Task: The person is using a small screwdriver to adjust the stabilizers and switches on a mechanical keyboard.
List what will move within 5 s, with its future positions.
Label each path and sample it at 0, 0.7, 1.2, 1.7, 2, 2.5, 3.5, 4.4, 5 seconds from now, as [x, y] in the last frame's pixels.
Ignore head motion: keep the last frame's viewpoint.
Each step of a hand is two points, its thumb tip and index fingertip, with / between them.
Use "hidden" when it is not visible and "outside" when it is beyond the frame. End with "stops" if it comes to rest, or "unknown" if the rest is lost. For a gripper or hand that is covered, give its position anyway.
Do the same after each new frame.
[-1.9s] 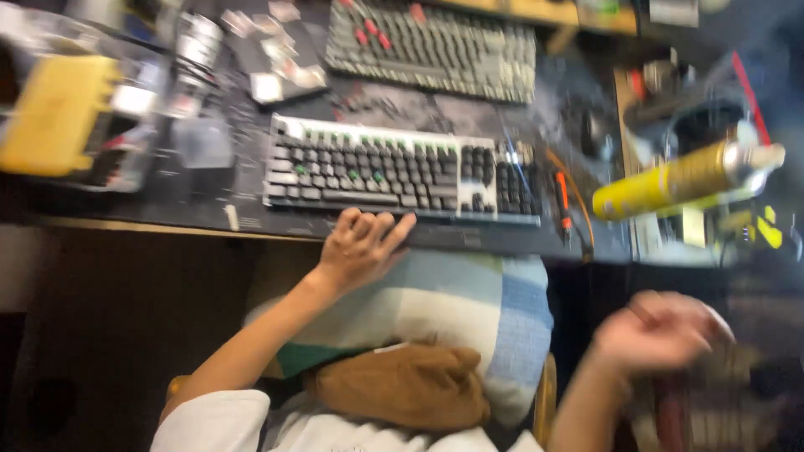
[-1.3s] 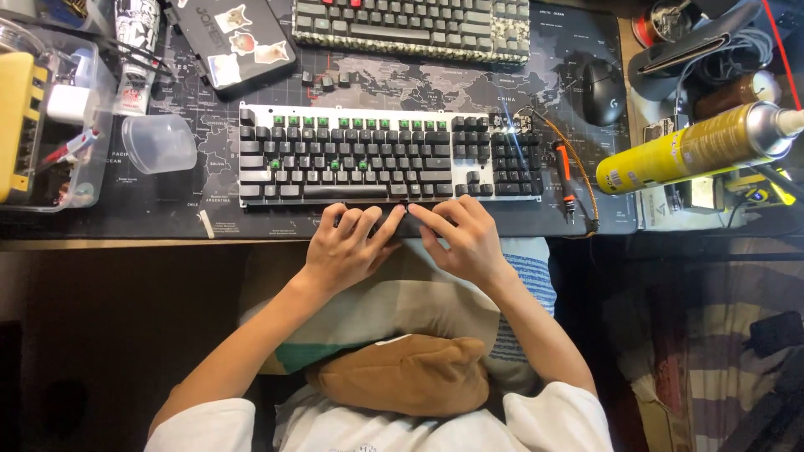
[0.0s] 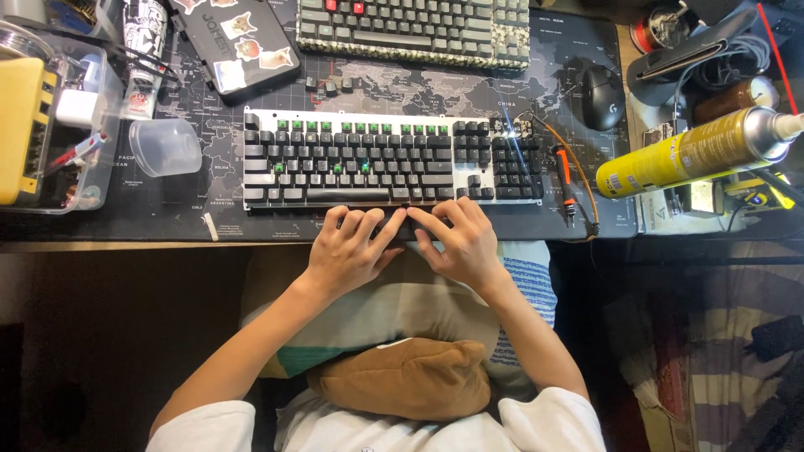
left hand: [398, 244]/[402, 212] [398, 240]/[401, 209] [402, 236]/[401, 207] [402, 230]/[403, 205] [407, 233]/[404, 208] [409, 232]/[401, 202] [395, 206]/[399, 196] [386, 200]/[397, 193] [395, 228]/[397, 204]
right hand: [419, 230]/[411, 212] [420, 226]/[412, 212] [420, 221]/[411, 208] [423, 215]/[411, 202] [428, 215]/[412, 203] [424, 213]/[411, 205] [422, 224]/[415, 216] [427, 226]/[421, 218] [415, 221]/[410, 211]

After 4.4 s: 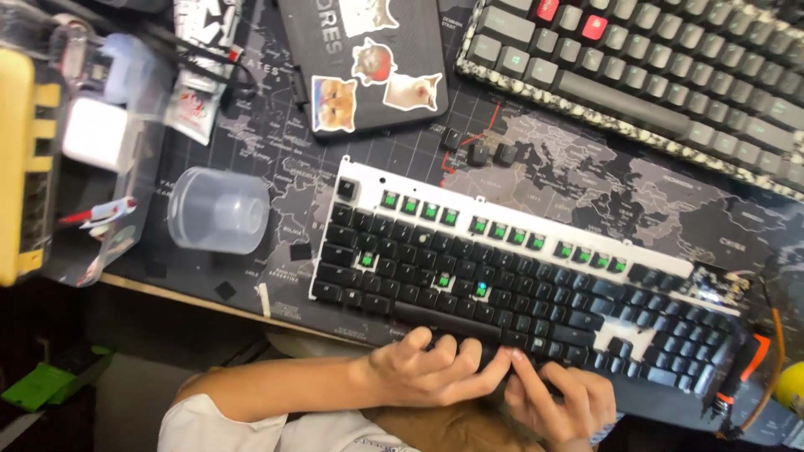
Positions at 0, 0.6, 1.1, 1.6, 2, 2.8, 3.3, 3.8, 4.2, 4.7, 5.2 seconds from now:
small orange and black screwdriver: [741, 373] [741, 373] [741, 373] [741, 373] [741, 373] [741, 373] [741, 373] [741, 373] [741, 373] [754, 391] [574, 354]
left hand: [486, 363]/[504, 352] [482, 387]/[496, 352] [482, 408]/[493, 364] [474, 416]/[480, 368] [476, 413]/[476, 369] [478, 410]/[476, 367] [475, 411]/[472, 368] [480, 416]/[479, 373] [486, 407]/[477, 368] [484, 399]/[470, 370] [470, 423]/[453, 389]
right hand: [519, 368]/[515, 353] [509, 375]/[507, 353] [508, 377]/[508, 352] [508, 373]/[508, 350] [509, 374]/[505, 351] [509, 369]/[505, 345] [507, 370]/[503, 345] [510, 381]/[506, 355] [550, 439]/[547, 409] [739, 432]/[801, 423] [546, 378]/[650, 380]

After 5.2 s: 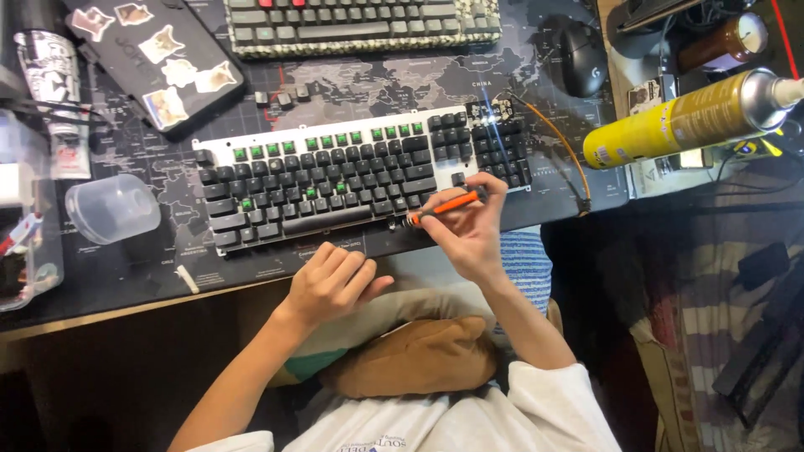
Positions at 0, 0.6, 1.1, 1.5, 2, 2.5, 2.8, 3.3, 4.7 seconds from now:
left hand: [387, 278]/[368, 269] [386, 280]/[369, 271] [386, 279]/[369, 272] [387, 278]/[368, 273] [388, 278]/[371, 271] [401, 258]/[403, 221] stops
right hand: [426, 223]/[473, 174] [429, 220]/[466, 197] [447, 225]/[452, 209] [446, 219]/[445, 213] stops

